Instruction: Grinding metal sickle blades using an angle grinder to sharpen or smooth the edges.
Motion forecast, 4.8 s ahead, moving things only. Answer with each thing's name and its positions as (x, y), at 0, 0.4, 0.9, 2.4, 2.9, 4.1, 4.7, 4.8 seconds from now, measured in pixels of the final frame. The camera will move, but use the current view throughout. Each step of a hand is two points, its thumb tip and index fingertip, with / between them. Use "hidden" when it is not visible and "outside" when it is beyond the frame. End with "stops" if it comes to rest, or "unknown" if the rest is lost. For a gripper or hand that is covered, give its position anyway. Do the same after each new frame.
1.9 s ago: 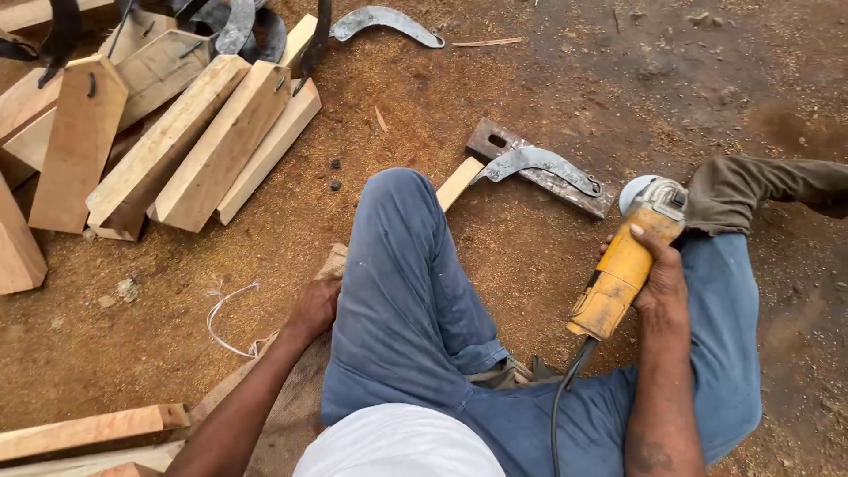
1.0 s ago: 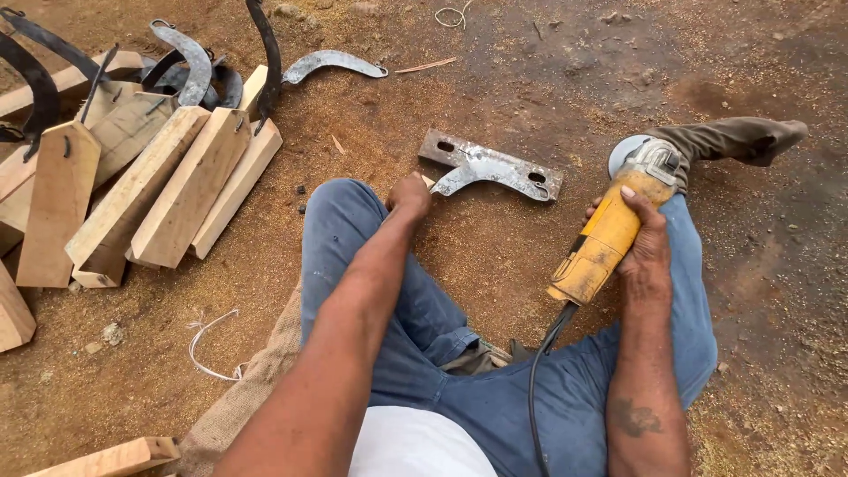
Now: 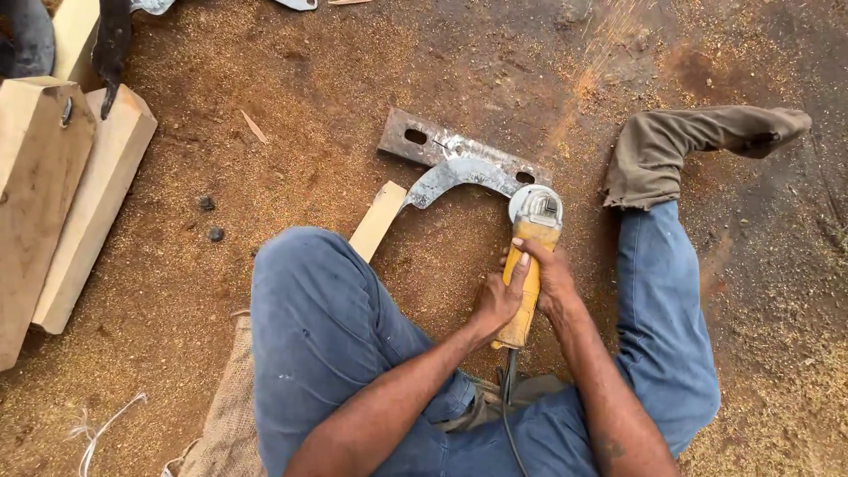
yellow angle grinder: (527, 269) (536, 276) (541, 274) (528, 258) (520, 256) (504, 246) (483, 255) (494, 252)
left hand: (522, 266)/(519, 298) (530, 274)/(526, 306) (536, 274)/(530, 305) (521, 256)/(522, 288) (513, 256)/(514, 287) (497, 256)/(508, 281) (481, 268)/(495, 273) (491, 263)/(500, 279)
right hand: (517, 242)/(511, 237) (522, 246)/(519, 243) (530, 249)/(527, 246) (514, 231)/(509, 230) (508, 230)/(505, 228) (488, 237)/(486, 230) (467, 257)/(468, 247) (474, 249)/(471, 242)

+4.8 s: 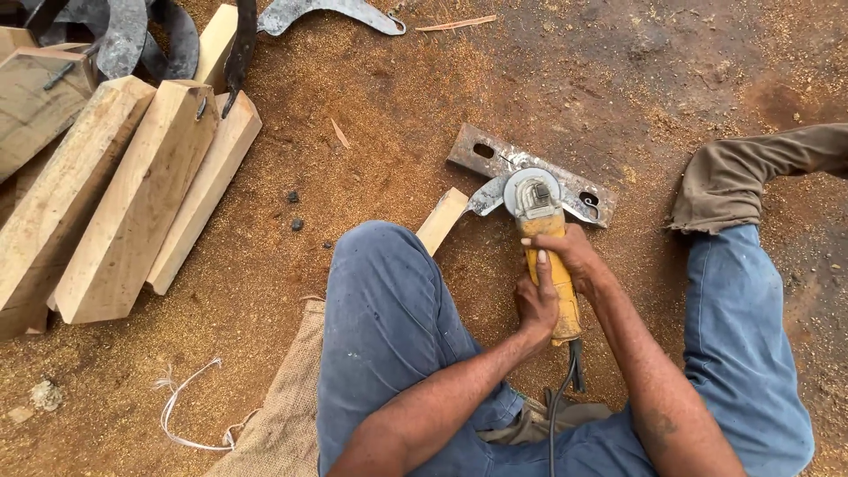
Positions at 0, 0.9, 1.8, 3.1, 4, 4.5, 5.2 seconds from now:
yellow angle grinder: (547, 252) (563, 265) (567, 266) (589, 285) (585, 279) (620, 270) (710, 290)
sickle blade with wooden handle: (478, 203) (478, 203) (478, 203) (478, 203) (478, 203) (478, 203) (447, 185)
left hand: (543, 263)/(549, 280) (560, 265)/(555, 299) (560, 270)/(557, 303) (583, 284)/(572, 317) (579, 280)/(573, 311) (611, 290)/(573, 289) (293, 234)/(283, 225)
right hand: (528, 247)/(524, 240) (553, 239)/(546, 236) (557, 246)/(554, 240) (586, 259)/(581, 255) (582, 253)/(578, 249) (625, 245)/(610, 239) (783, 275)/(722, 242)

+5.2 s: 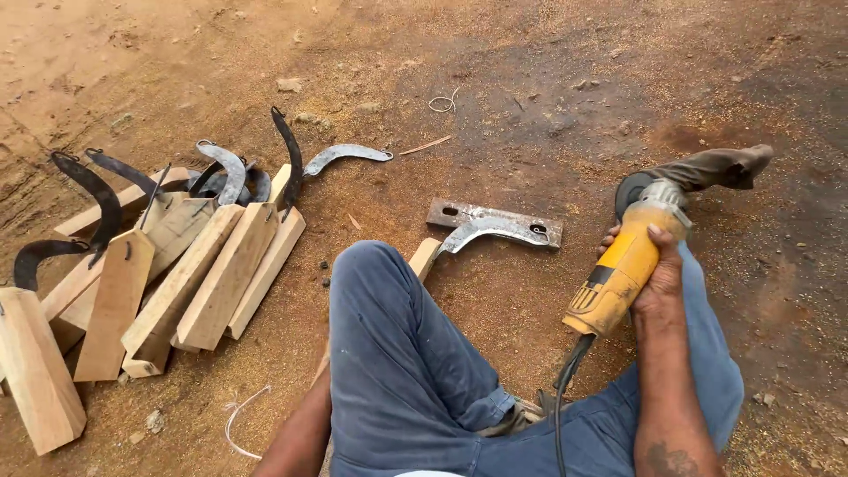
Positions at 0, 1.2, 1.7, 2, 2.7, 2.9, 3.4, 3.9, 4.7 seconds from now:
yellow angle grinder: (628, 258) (592, 262) (560, 280) (549, 292) (546, 294) (553, 286) (547, 293) (549, 309) (551, 314)
sickle blade with wooden handle: (448, 245) (450, 278) (450, 290) stops
left hand: (344, 288)/(338, 286) (370, 297)/(367, 272) (403, 219)/(391, 222) (554, 293)/(564, 302) (555, 298)/(561, 315) (558, 301)/(568, 322) (551, 295)/(561, 311) (557, 314)/(564, 331) (557, 322)/(568, 339)
right hand: (659, 229)/(626, 225) (599, 232)/(580, 238) (546, 256)/(545, 257) (529, 272)/(529, 274) (530, 275)/(529, 272) (534, 270)/(534, 269) (526, 280)/(528, 277) (531, 291)/(532, 289) (528, 304)/(530, 303)

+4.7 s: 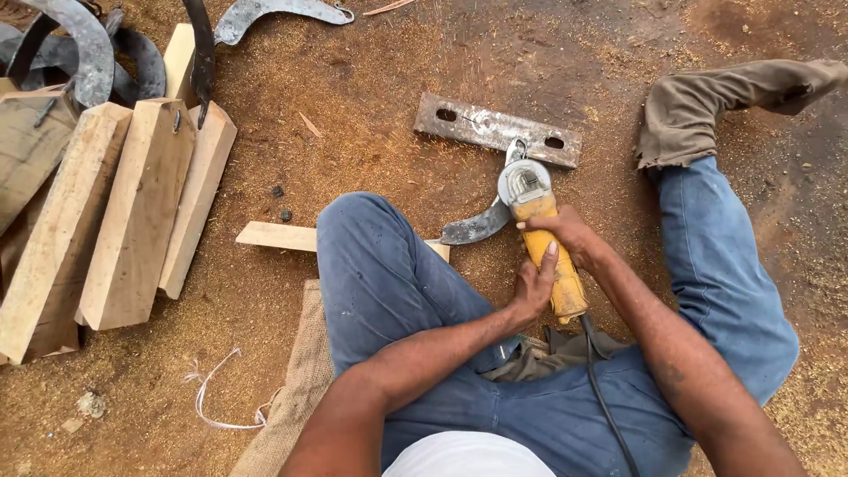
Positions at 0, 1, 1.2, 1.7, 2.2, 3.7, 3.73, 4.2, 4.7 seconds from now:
yellow angle grinder: (545, 240) (535, 261) (539, 263) (528, 265) (525, 261) (543, 213) (545, 215) (552, 233) (544, 240)
left hand: (552, 249)/(556, 262) (543, 269)/(548, 280) (546, 272)/(553, 279) (540, 272)/(545, 283) (538, 270)/(540, 278) (553, 214)/(552, 221) (553, 213)/(552, 220) (560, 239)/(553, 240) (555, 252)/(552, 264)
right hand: (523, 232)/(521, 225) (511, 252)/(510, 247) (517, 249)/(518, 244) (507, 250)/(507, 241) (506, 249)/(507, 243) (531, 191)/(529, 187) (532, 192)/(529, 188) (534, 224)/(529, 218) (529, 223)/(526, 220)

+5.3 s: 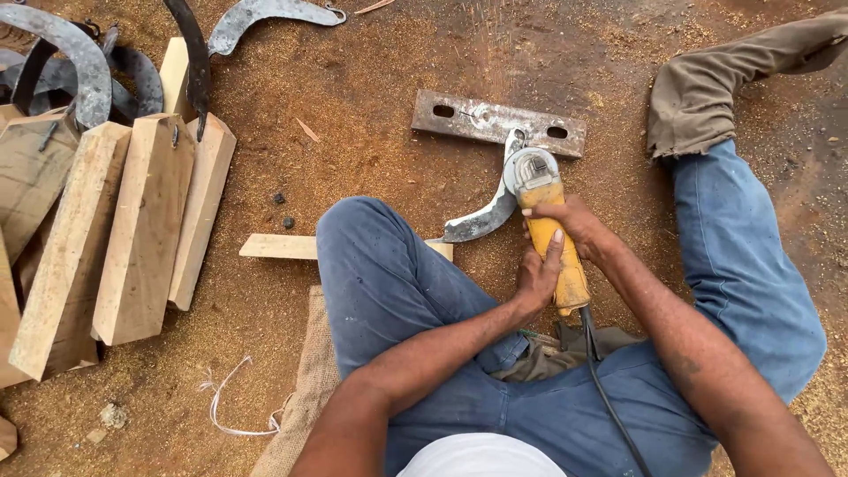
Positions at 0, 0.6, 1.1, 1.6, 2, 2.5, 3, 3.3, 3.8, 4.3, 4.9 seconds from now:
yellow angle grinder: (549, 228) (537, 232) (542, 208) (538, 195) (531, 224) (526, 246) (507, 259) (539, 228) (550, 198) (575, 221) (585, 245)
sickle blade with wooden handle: (453, 231) (453, 231) (453, 231) (453, 231) (453, 231) (453, 231) (453, 231) (453, 231) (453, 231) (405, 227) (392, 182)
left hand: (555, 241)/(555, 252) (549, 239)/(541, 235) (546, 209)/(547, 218) (544, 200)/(545, 209) (544, 231)/(534, 226) (539, 254)/(534, 255) (524, 268)/(516, 272) (545, 233)/(540, 239) (517, 212)/(500, 209) (228, 202)/(248, 186) (265, 102)/(262, 86)
right hand: (527, 216)/(523, 213) (517, 226)/(513, 213) (520, 196)/(518, 192) (517, 174)/(517, 171) (512, 211)/(511, 204) (502, 239)/(498, 233) (487, 253)/(484, 244) (519, 214)/(515, 211) (547, 164)/(534, 165) (591, 183)/(569, 171) (602, 209)/(570, 207)

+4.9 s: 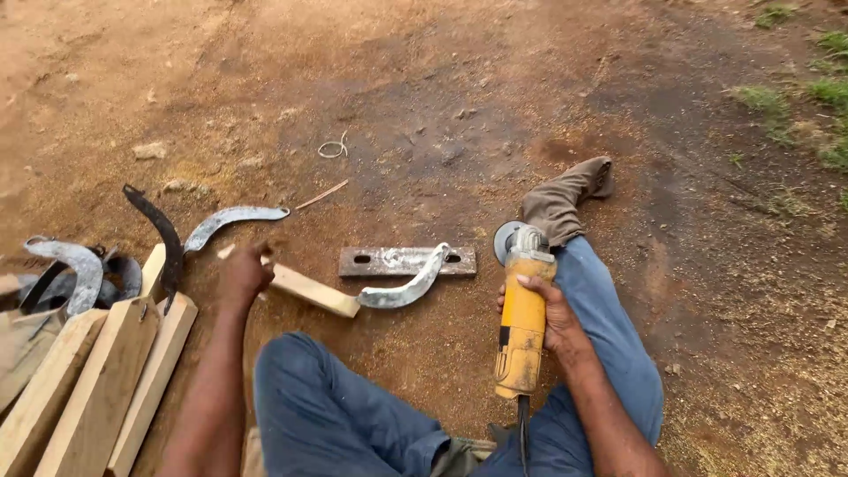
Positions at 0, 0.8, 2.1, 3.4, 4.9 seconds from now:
yellow angle grinder: (523, 311) (470, 324) (440, 316) (468, 289) (517, 296)
sickle blade with wooden handle: (367, 298) (346, 282) (308, 261) (318, 260) (379, 272)
left hand: (268, 265)/(266, 255) (307, 265)/(273, 272) (302, 257)/(258, 259) (306, 256)/(261, 258) (426, 353)/(402, 328)
right hand: (522, 279)/(504, 286) (453, 305)/(454, 302) (418, 298)/(425, 302) (447, 275)/(455, 273) (502, 268)/(501, 274)

